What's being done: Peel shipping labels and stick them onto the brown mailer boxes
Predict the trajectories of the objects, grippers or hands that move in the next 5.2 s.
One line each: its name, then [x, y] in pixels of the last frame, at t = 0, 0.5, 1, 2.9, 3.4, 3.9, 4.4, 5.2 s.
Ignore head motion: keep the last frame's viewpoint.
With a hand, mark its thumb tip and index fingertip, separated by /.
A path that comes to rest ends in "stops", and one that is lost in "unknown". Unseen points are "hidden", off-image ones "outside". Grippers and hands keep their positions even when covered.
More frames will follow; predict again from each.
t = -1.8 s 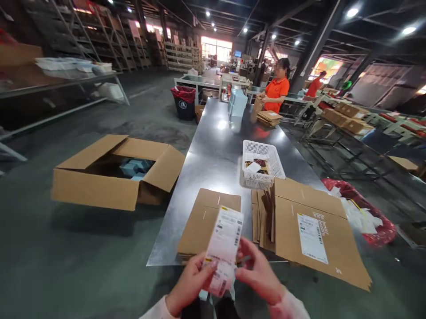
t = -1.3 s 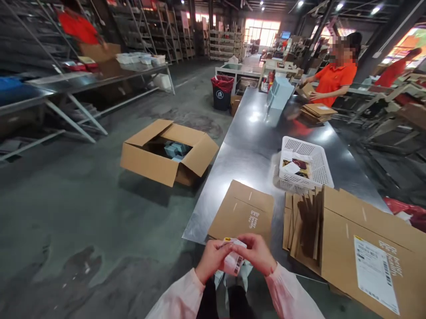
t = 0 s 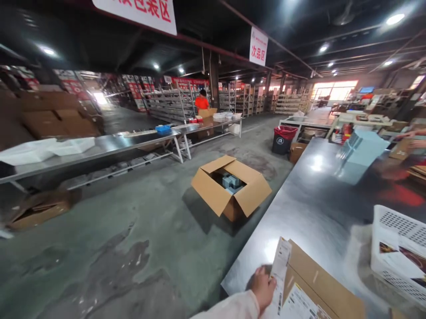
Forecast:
strip of shipping labels: hidden [295, 275] outside [281, 289] outside outside outside outside

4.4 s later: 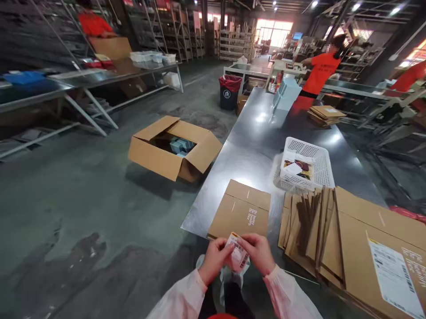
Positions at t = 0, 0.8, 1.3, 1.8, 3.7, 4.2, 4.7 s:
strip of shipping labels: [236, 253] [227, 225] [224, 213] [238, 220] hidden [232, 209] [236, 255]
flat brown mailer box: [241, 213] [241, 213] [244, 220] [401, 267] [407, 276] hidden hidden
flat brown mailer box: hidden hidden hidden [258, 227] [244, 221] [291, 235] [383, 262]
white shipping label: hidden [243, 222] [236, 223] [395, 272] [406, 279] hidden hidden
right hand: [237, 239]/[237, 240] [226, 226]/[230, 210] [259, 239]/[263, 234] outside [258, 244]/[259, 241] unknown

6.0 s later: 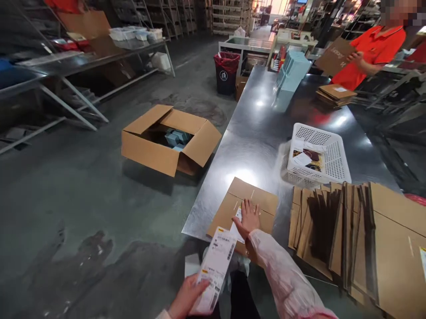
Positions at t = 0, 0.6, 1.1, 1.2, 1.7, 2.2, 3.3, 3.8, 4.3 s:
strip of shipping labels: [214, 269] [224, 211] [236, 225] [246, 240] [242, 263] [227, 257] [198, 269] [213, 219] [226, 246]
flat brown mailer box: [244, 213] [245, 217] [407, 279] [408, 266] [408, 266] [408, 266] [408, 266] [408, 266] hidden
flat brown mailer box: hidden hidden [243, 212] [243, 212] [243, 212] [243, 212] [243, 212] [245, 217] outside
white shipping label: [240, 225] [237, 220] outside outside outside outside outside outside hidden
white shipping label: hidden hidden hidden hidden hidden [237, 237] [239, 218] [235, 224] outside
left hand: [209, 280]/[213, 279] [222, 211]/[226, 213] [238, 243]/[234, 229] [246, 258]/[243, 247] [240, 249]/[232, 254] [227, 258]/[229, 257] [201, 261]/[203, 263] [217, 221]/[216, 220] [219, 277]/[223, 245]
right hand: [231, 222]/[236, 205] [263, 245]/[267, 233] outside outside/[422, 318] [243, 251]/[242, 244] [241, 219]/[245, 223] [220, 239]/[221, 221] [261, 250]/[270, 236] outside

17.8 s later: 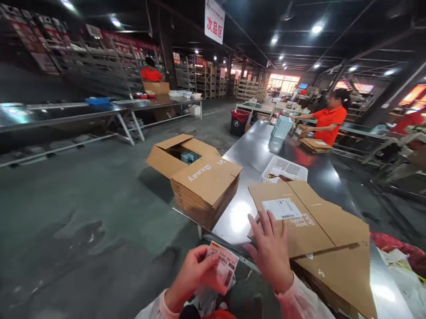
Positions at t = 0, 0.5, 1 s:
strip of shipping labels: [221, 267] [179, 228] [173, 209]
left hand: [220, 255]/[219, 261] [182, 214]/[186, 221] [179, 193]/[171, 205]
right hand: [250, 244]/[246, 220] [264, 243]/[272, 228] [181, 191]/[184, 197]

